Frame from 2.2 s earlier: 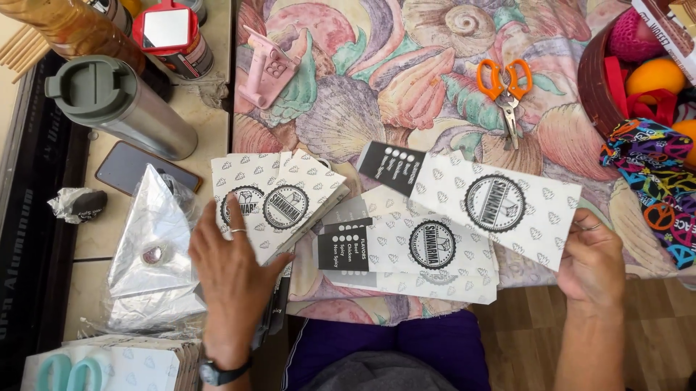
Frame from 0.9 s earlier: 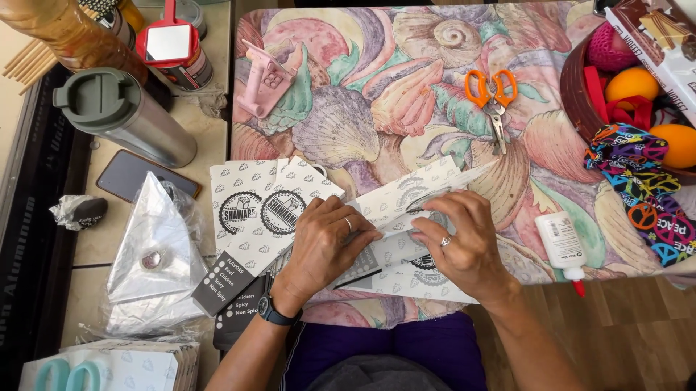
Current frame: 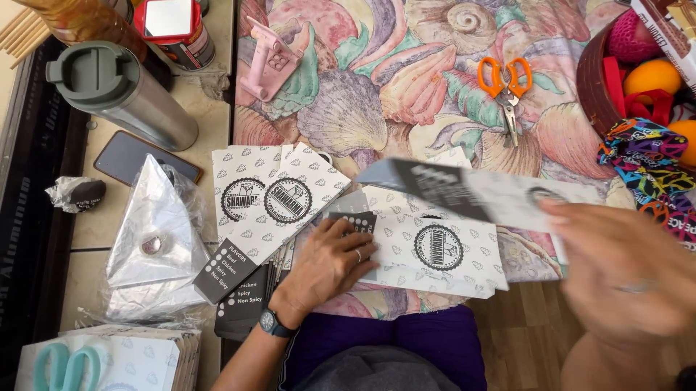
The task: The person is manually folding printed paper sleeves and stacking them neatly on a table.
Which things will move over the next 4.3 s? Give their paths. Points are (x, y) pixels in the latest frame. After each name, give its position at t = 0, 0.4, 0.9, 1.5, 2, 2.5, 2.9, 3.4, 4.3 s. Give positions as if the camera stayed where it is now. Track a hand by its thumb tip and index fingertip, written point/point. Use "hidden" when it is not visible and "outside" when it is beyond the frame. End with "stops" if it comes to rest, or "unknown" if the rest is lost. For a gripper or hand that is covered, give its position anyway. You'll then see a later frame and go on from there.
printed shawarma paper sleeve: (484, 198) (477, 246) (408, 282) (403, 227) (432, 230) stops
printed shawarma paper sleeve: (274, 220) (274, 220) (274, 220) (269, 206) (333, 218) (379, 248) (381, 255) (301, 237) (255, 225)
printed shawarma paper sleeve: hidden hidden hidden hidden hidden hidden (466, 224) (434, 211) (419, 247)
left hand: (379, 257)/(376, 246) (358, 267)/(343, 270) (281, 260)/(243, 220) (251, 244)/(219, 200) (305, 264)/(292, 213) (348, 285)/(348, 229) (353, 294)/(353, 230) (276, 275)/(266, 224) (377, 246)/(374, 253)
right hand: (579, 220)/(557, 226) (559, 311)/(526, 281) (481, 243)/(468, 240) (403, 274)/(409, 236) (414, 276)/(401, 212) (447, 230)/(452, 212) (463, 237)/(463, 222) (512, 226)/(520, 211) (496, 254)/(499, 240)

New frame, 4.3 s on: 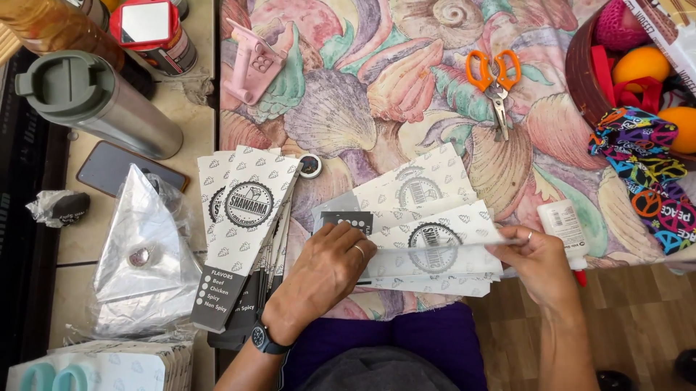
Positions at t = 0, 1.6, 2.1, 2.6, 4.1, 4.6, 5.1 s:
printed shawarma paper sleeve: (413, 245) (432, 240) (610, 268) (433, 226) (384, 239) (393, 231) (393, 231)
left hand: (369, 247)/(367, 254) (367, 270)/(353, 278) (378, 269)/(390, 255) (317, 270)/(321, 274) (387, 254)/(386, 213) (400, 280)/(380, 211) (400, 268)/(385, 212)
right hand: (491, 249)/(494, 234) (519, 235)/(498, 238) (651, 264)/(637, 243) (472, 230)/(464, 227) (394, 258)/(392, 213) (426, 284)/(435, 208) (429, 293)/(430, 283)

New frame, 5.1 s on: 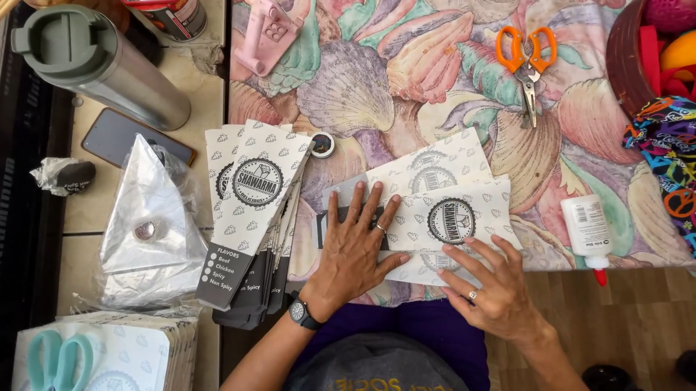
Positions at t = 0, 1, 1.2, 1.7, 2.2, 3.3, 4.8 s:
printed shawarma paper sleeve: (249, 211) (249, 211) (249, 211) (249, 211) (249, 211) (271, 180) (414, 57)
small round black-and-white container: (321, 144) (321, 144) (321, 144) (321, 144) (321, 144) hidden (431, 95)
left hand: (411, 256)/(399, 197) (415, 243)/(400, 182) (400, 247)/(400, 181) (385, 240)/(392, 189) (387, 254)/(391, 201) (265, 207)/(234, 172) (408, 88)/(402, 72)
right hand: (440, 284)/(442, 274) (447, 253)/(451, 229) (452, 247)/(450, 222) (445, 258)/(446, 251) (441, 259)/(448, 260) (465, 234)/(470, 218) (421, 112)/(419, 88)

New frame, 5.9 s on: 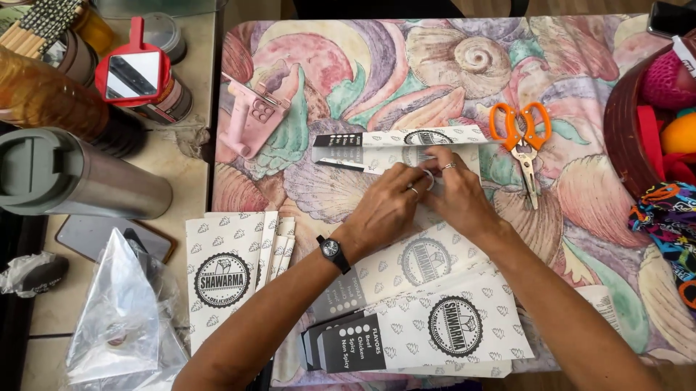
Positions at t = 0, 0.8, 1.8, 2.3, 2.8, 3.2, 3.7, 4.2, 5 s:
printed shawarma paper sleeve: (398, 146) (403, 151) (438, 156) (479, 325) (549, 337) outside outside outside outside
small round black-and-white container: (426, 179) hidden (286, 161) stops
left hand: (428, 195)/(427, 190) (310, 164)/(312, 164) (400, 158)/(399, 155) (449, 323)/(425, 315) (393, 309)/(405, 319) (414, 360)/(391, 363) outside (395, 331)/(387, 328) outside
right hand: (412, 191)/(424, 154) (443, 190)/(441, 186) (469, 196)/(468, 181) (491, 346)/(519, 367) outside outside outside outside outside

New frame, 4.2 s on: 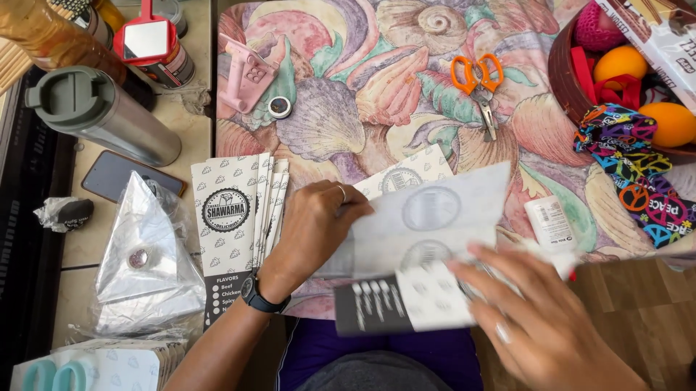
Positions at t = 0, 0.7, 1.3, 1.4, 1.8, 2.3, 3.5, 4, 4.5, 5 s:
printed shawarma paper sleeve: (413, 250) (420, 278) (419, 263) (416, 270) (403, 278) (344, 243) (318, 205) stops
printed shawarma paper sleeve: hidden hidden hidden hidden (523, 254) (460, 235) (414, 241) (409, 237) (513, 241) (397, 245)
left hand: (373, 209)/(366, 209) (407, 310)/(406, 266) (373, 314)/(405, 238) (372, 315)/(401, 238) (362, 319)/(383, 245) (314, 291)/(324, 221) (384, 226)/(377, 228) (378, 230)/(370, 226) (368, 241)/(371, 246) (378, 315)/(333, 325)
right hand: (476, 301)/(466, 281) (443, 276)/(449, 293) (499, 242)/(509, 222) (500, 241)/(504, 225) (485, 241)/(485, 222) (539, 219)/(550, 199) (516, 221)/(541, 191) (438, 226)/(436, 231) (635, 288)/(626, 246) (418, 286)/(424, 265)

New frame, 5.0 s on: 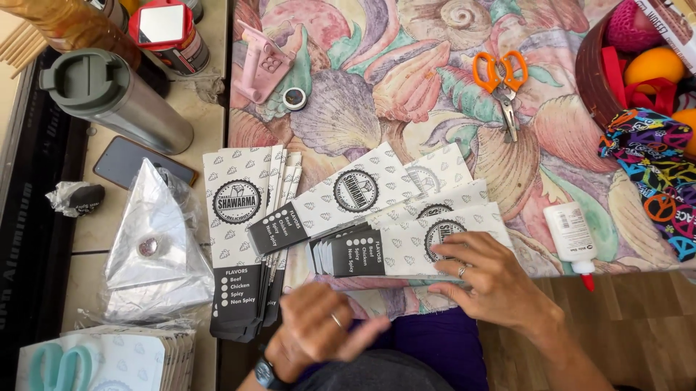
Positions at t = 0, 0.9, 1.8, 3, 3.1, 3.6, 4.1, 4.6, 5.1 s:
printed shawarma paper sleeve: (334, 202) (363, 161) hidden (407, 243) stops
printed shawarma paper sleeve: (413, 248) (419, 268) (419, 268) hidden hidden hidden hidden hidden hidden
left hand: (391, 318)/(343, 326) (344, 195)/(345, 202) (378, 229)/(381, 236) (383, 274)/(394, 204) (378, 273)/(394, 206) (405, 262)/(400, 217) (361, 244)/(354, 208) (254, 246)/(232, 222) (234, 242)/(238, 239)
right hand: (430, 289)/(437, 268) (444, 248)/(440, 232) unknown

